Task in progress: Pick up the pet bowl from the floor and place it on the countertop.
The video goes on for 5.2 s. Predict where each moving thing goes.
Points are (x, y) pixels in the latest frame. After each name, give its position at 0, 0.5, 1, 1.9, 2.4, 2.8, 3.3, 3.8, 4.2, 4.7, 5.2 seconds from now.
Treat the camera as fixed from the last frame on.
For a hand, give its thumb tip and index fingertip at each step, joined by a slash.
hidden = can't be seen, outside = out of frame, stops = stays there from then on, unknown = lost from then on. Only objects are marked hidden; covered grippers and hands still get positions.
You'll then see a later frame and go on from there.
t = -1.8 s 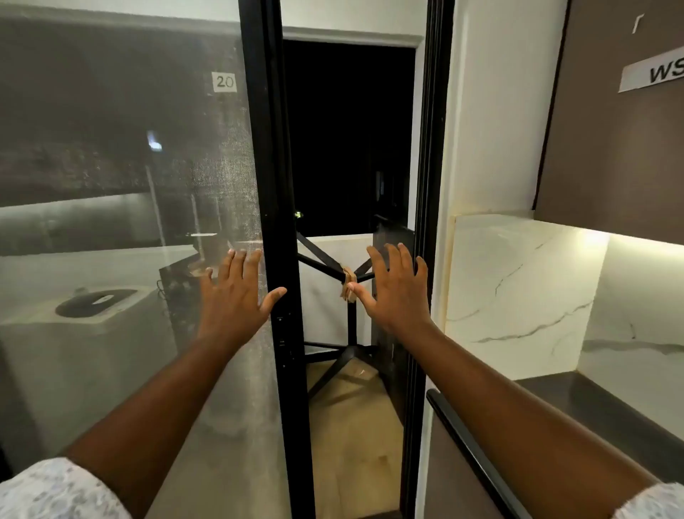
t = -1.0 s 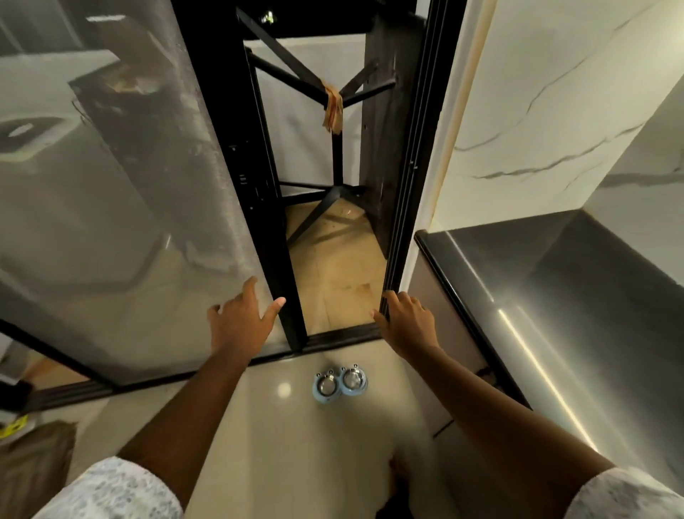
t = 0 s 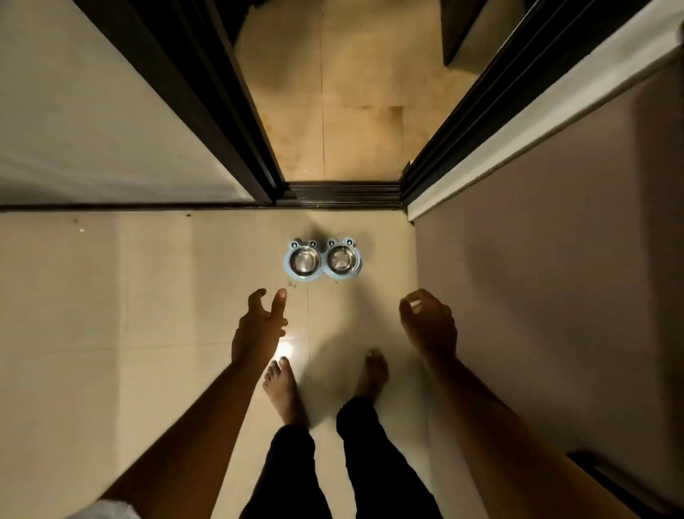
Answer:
steel pet bowl: (305, 261) (305, 261) (304, 261) (268, 244) (229, 114) hidden hidden outside outside outside outside
steel pet bowl: (341, 259) (341, 259) (340, 259) (350, 244) outside hidden hidden hidden outside outside outside
left hand: (284, 289)/(268, 290) (291, 273)/(289, 290) (298, 271)/(295, 282) (249, 261)/(257, 275) (119, 204)/(167, 252) unknown
right hand: (402, 300)/(404, 306) (362, 272)/(369, 279) (342, 267)/(357, 269) (370, 259)/(381, 254) outside unknown

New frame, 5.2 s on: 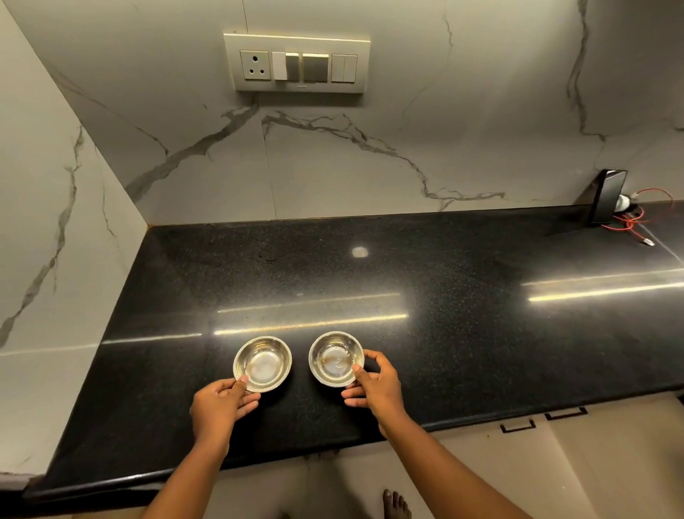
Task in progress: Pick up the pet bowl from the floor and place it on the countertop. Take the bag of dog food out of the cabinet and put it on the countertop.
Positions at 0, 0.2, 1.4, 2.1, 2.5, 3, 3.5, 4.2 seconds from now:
steel pet bowl: (263, 364) (245, 364) (233, 370) stops
steel pet bowl: (337, 358) (320, 359) (307, 358) stops
left hand: (244, 379)/(244, 381) (225, 382)/(226, 382) (271, 216)/(259, 198) outside outside outside unknown
right hand: (355, 365)/(358, 356) (340, 364)/(342, 355) (372, 264)/(381, 251) outside outside outside unknown

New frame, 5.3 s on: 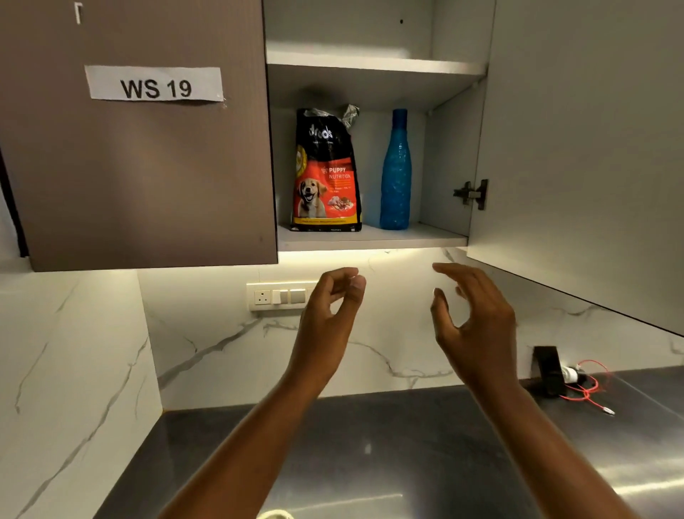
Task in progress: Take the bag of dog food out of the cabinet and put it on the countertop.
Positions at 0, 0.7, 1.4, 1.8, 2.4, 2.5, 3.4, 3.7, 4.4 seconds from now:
black and red dog food bag: (326, 173) (326, 173) (324, 176) (328, 173) (343, 166) (346, 166) (342, 398) (349, 462) (354, 484)
left hand: (357, 284)/(356, 268) (333, 204)/(313, 188) (333, 201)/(302, 197) (336, 207)/(305, 207) (337, 233)/(320, 214) (336, 235)/(313, 215) (336, 462)/(313, 414) (346, 506)/(322, 475) outside/(313, 482)
right hand: (430, 295)/(436, 266) (361, 199)/(375, 189) (330, 212)/(350, 187) (342, 214)/(356, 189) (353, 215)/(370, 189) (357, 220)/(374, 192) (360, 448)/(365, 399) (384, 508)/(373, 455) (383, 517)/(386, 464)

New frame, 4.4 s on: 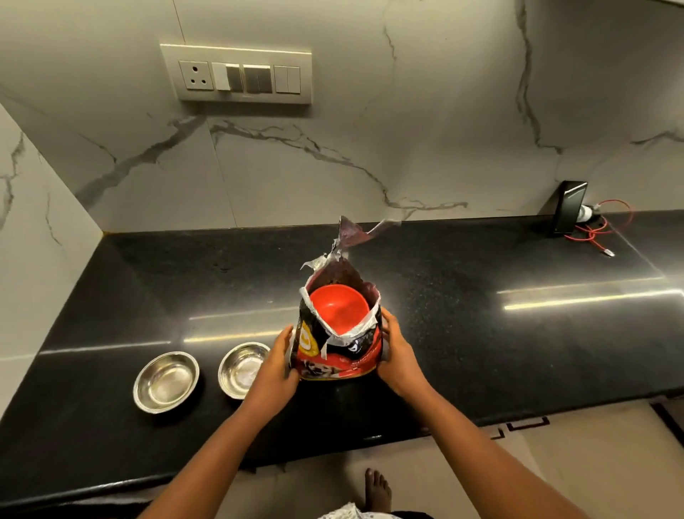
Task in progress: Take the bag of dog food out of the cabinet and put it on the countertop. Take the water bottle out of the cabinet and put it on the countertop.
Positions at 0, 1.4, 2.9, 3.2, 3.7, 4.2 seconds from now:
blue water bottle: outside outside outside outside (628, 5) (500, 277)
left hand: (293, 369)/(292, 325) outside outside outside (460, 111)/(459, 85) (444, 279)/(427, 263)
right hand: (369, 359)/(377, 311) outside outside outside (483, 154)/(583, 69) (441, 331)/(494, 284)

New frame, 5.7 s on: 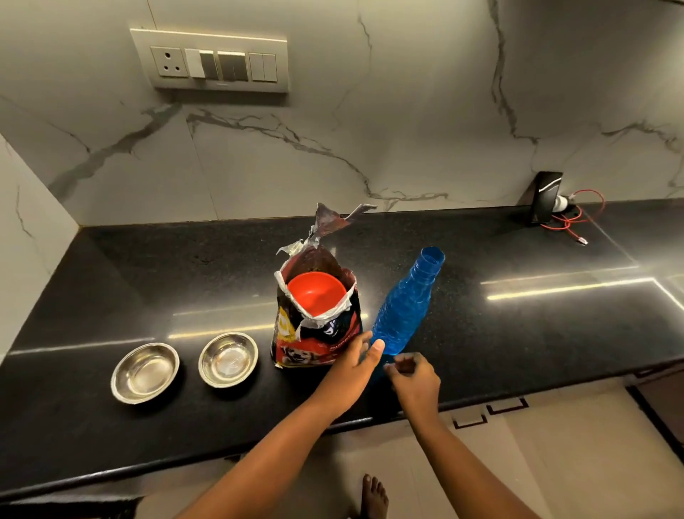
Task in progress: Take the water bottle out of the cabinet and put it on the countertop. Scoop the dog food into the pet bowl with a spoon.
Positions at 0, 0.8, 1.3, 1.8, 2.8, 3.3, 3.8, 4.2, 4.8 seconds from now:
black and red dog food bag: (315, 318) (315, 318) (315, 318) (314, 326) (307, 332) (305, 335) (297, 321) stops
red plastic scoop bowl: (316, 293) (316, 293) (316, 293) (320, 291) (316, 298) (318, 283) (338, 253) (243, 262) (137, 348)
portion of brown kibble: hidden hidden hidden hidden hidden (299, 295) (309, 262) (211, 280) (109, 368)
left hand: (382, 342)/(375, 331) (275, 325)/(283, 316) (271, 284)/(263, 274) (292, 277)/(291, 266) (280, 291)/(292, 271) (277, 291)/(294, 278) (264, 242)/(262, 230) (155, 269)/(164, 260) (97, 386)/(84, 386)
right hand: (386, 367)/(395, 361) (348, 301)/(350, 300) (318, 281)/(313, 268) (324, 275)/(318, 268) (318, 290)/(316, 285) (347, 278)/(337, 259) (372, 250)/(369, 227) (284, 256)/(277, 232) (173, 339)/(170, 317)

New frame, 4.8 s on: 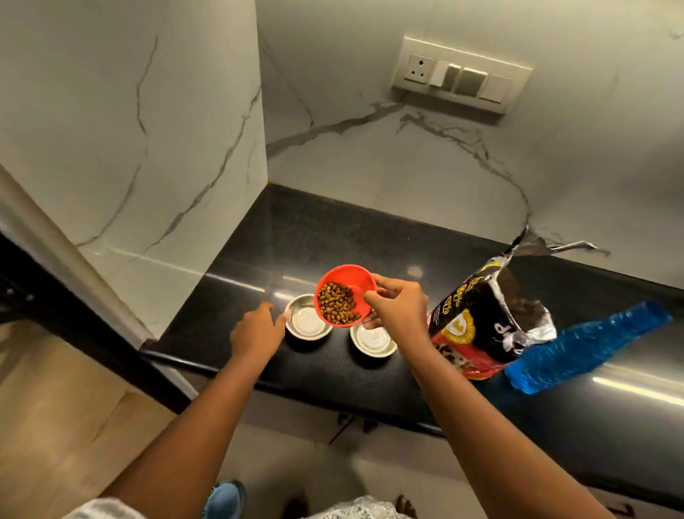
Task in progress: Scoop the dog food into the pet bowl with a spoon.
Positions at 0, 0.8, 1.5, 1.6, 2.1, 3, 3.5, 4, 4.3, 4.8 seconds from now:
steel pet bowl: (307, 319) (330, 311) (337, 301) (339, 301) (332, 302) (297, 322) (308, 322) stops
red plastic scoop bowl: (346, 295) (342, 283) (351, 266) (354, 264) (374, 258) (365, 299) (420, 245) (597, 270) (550, 292) (546, 315)
portion of brown kibble: (338, 303) (341, 286) (337, 302) (340, 302) (333, 302) (297, 322) (308, 322) stops
left hand: (285, 313)/(270, 309) (309, 307)/(314, 301) (314, 297)/(319, 293) (316, 297)/(322, 291) (307, 301)/(311, 298) (277, 315)/(266, 318) (370, 236)/(374, 239) (507, 269)/(505, 259) (508, 276)/(495, 260) (543, 275)/(533, 261)
right hand: (370, 299)/(368, 279) (363, 278)/(359, 251) (373, 282)/(363, 250) (375, 277)/(369, 246) (397, 271)/(403, 250) (389, 311)/(389, 293) (447, 260)/(456, 229) (606, 291)/(620, 267) (559, 301)/(563, 277) (565, 288)/(567, 279)

